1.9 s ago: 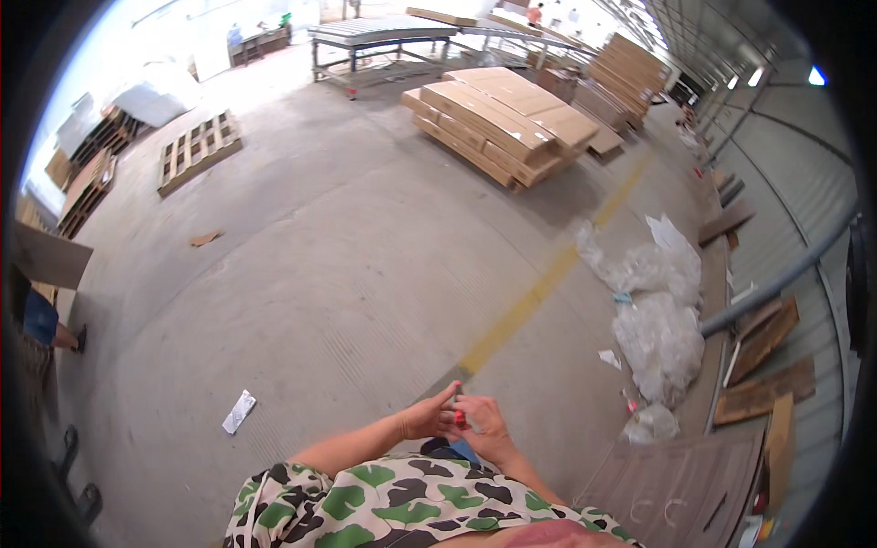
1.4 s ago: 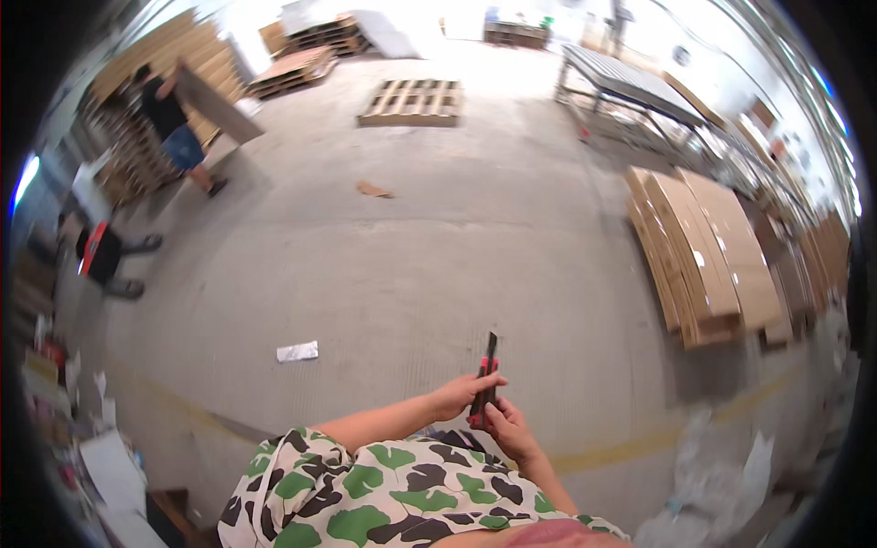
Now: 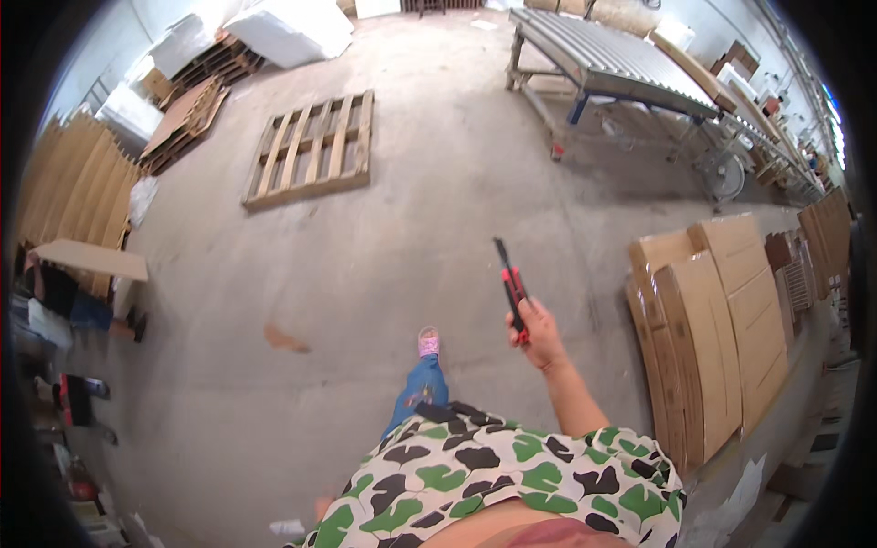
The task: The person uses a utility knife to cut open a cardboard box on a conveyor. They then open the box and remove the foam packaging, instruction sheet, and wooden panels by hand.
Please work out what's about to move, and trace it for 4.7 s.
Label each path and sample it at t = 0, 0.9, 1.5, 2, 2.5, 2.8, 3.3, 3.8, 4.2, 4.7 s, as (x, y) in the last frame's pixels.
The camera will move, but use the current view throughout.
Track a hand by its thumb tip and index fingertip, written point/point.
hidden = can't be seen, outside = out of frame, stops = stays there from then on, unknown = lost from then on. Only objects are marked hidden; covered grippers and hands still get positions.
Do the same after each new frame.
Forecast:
red and black utility knife: (513, 290) (462, 89) (460, 71) (461, 33) (473, 12) (493, 18) (517, 17) (554, 27) (581, 37) (609, 32)
left hand: (337, 482)/(334, 482) (375, 177)/(371, 182) (363, 93)/(358, 97) (389, 67)/(388, 70) (409, 36)/(404, 38) (455, 4)/(454, 7) (451, 23)/(446, 26) (535, 10)/(533, 12) (545, 19)/(544, 21) (578, 28)/(574, 29)
right hand: (522, 298)/(515, 306) (461, 90)/(462, 93) (458, 70)/(460, 73) (460, 34)/(460, 36) (471, 11)/(471, 15) (490, 16)/(489, 20) (517, 15)/(519, 20) (544, 37)/(545, 41) (579, 35)/(577, 37) (609, 31)/(610, 34)

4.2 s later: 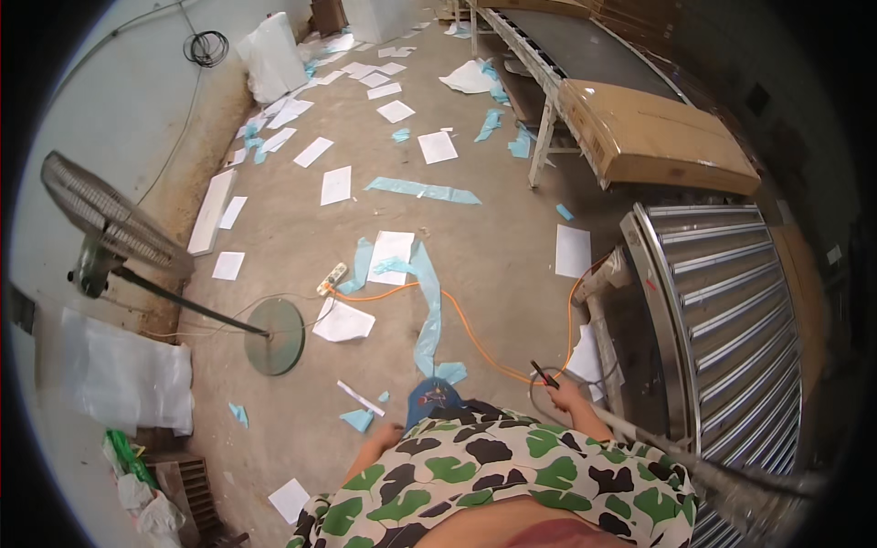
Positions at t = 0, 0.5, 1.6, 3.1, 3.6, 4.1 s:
red and black utility knife: (545, 377) (552, 276) hidden hidden hidden hidden
long printed cardboard box: (658, 137) (658, 137) (660, 142) (636, 120) (635, 109) (610, 98)
left hand: (404, 429)/(404, 428) (386, 297)/(378, 303) (595, 114)/(595, 106) (566, 70)/(562, 63) (561, 65)/(558, 59) (542, 50)/(535, 50)
right hand: (544, 384)/(551, 393) (547, 271)/(553, 273) (647, 193)/(647, 206) (752, 253)/(758, 260) (751, 238)/(756, 251) (691, 291)/(703, 297)

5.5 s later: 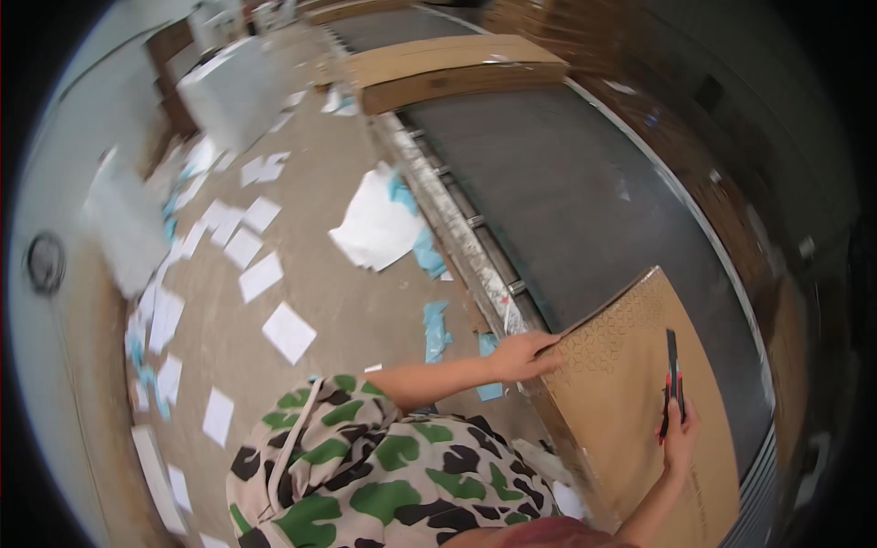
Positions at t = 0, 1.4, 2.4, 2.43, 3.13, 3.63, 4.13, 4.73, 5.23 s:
red and black utility knife: (673, 384) (647, 268) (515, 377) (518, 390) (518, 422) (554, 436) (560, 422) (555, 414) (554, 415)
left hand: (555, 355)/(557, 336) (418, 307)/(421, 309) (557, 350)/(563, 350) (562, 355)/(566, 355) (541, 361)/(551, 353) (525, 383)/(541, 367) (525, 372)/(542, 358) stops
right hand: (674, 393)/(667, 398) (650, 276)/(649, 282) (486, 388)/(530, 367) (486, 400)/(529, 378) (491, 439)/(513, 434) (521, 451)/(535, 440) (539, 428)/(551, 422) (534, 426)/(539, 426) (533, 425)/(537, 425)

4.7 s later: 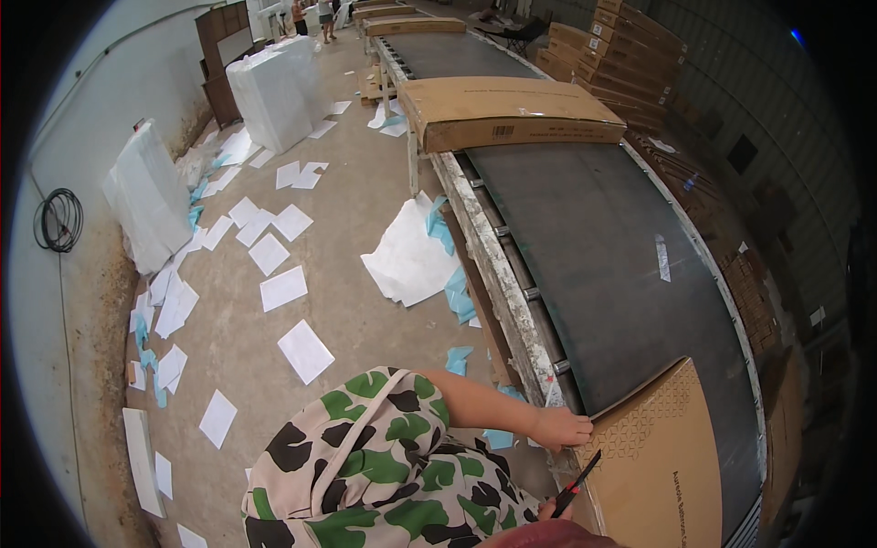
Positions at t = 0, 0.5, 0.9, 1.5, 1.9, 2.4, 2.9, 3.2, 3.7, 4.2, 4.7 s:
red and black utility knife: (573, 488) (572, 488) (571, 499) (551, 510) (547, 490) (554, 493) (548, 495) (554, 486) (567, 545) outside (584, 541)
left hand: (556, 447)/(576, 438) (555, 448)/(576, 438) (557, 456)/(578, 446) (549, 441)/(562, 427) (554, 437)/(567, 426) (551, 442)/(567, 427) (551, 443)/(568, 427) (549, 440)/(569, 426) (544, 451)/(565, 435) (574, 469)/(593, 441) (582, 478)/(606, 444)
right hand: (552, 496)/(556, 496) (551, 495)/(554, 495) (548, 506)/(559, 499) (535, 530)/(564, 517) (531, 515)/(557, 498) (535, 518)/(560, 501) (530, 515)/(553, 505) (537, 506)/(560, 497) outside outside outside/(586, 537)

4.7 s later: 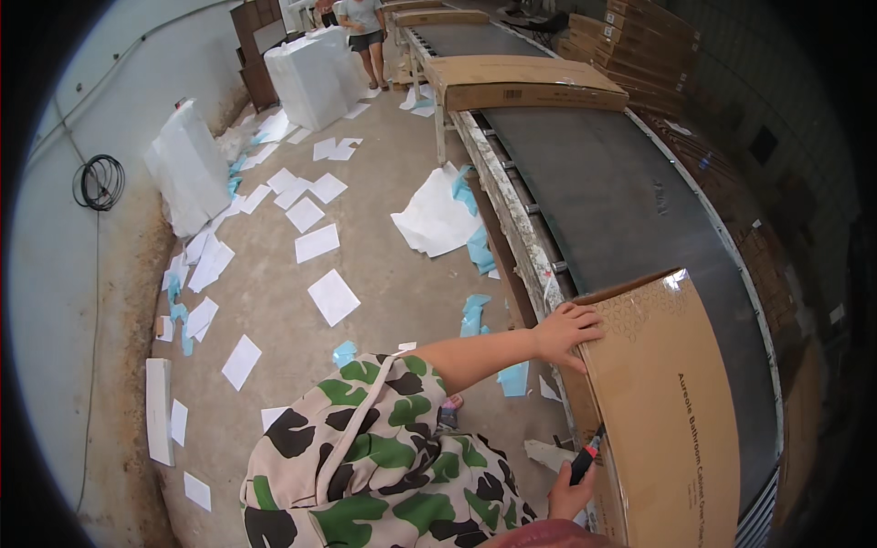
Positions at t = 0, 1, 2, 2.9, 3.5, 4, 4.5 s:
red and black utility knife: (588, 455) (589, 459) (589, 459) (588, 460) (589, 456) (584, 463) (578, 440)

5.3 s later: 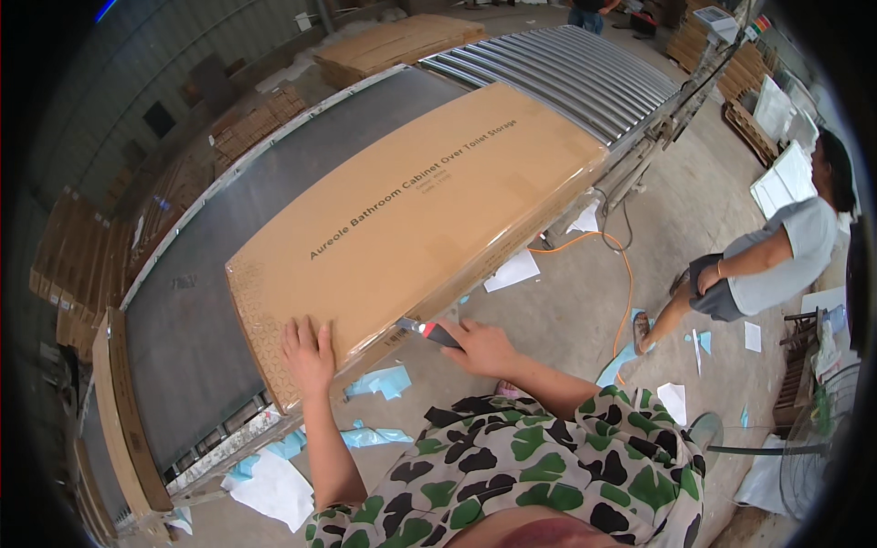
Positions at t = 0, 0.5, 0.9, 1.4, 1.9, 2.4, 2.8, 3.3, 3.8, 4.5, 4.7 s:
red and black utility knife: (430, 332) (428, 331) (430, 331) (430, 331) (445, 317) (530, 244) (581, 202) (612, 181) (620, 178) (580, 113) (534, 87)
right hand: (447, 348)/(443, 316) (447, 346)/(442, 315) (446, 347)/(440, 314) (446, 347)/(440, 314) (461, 331)/(457, 298) (544, 259)/(541, 236) (591, 214)/(589, 198) (621, 189)/(620, 179) (632, 183)/(628, 176) (591, 116)/(586, 117) (545, 91)/(540, 88)

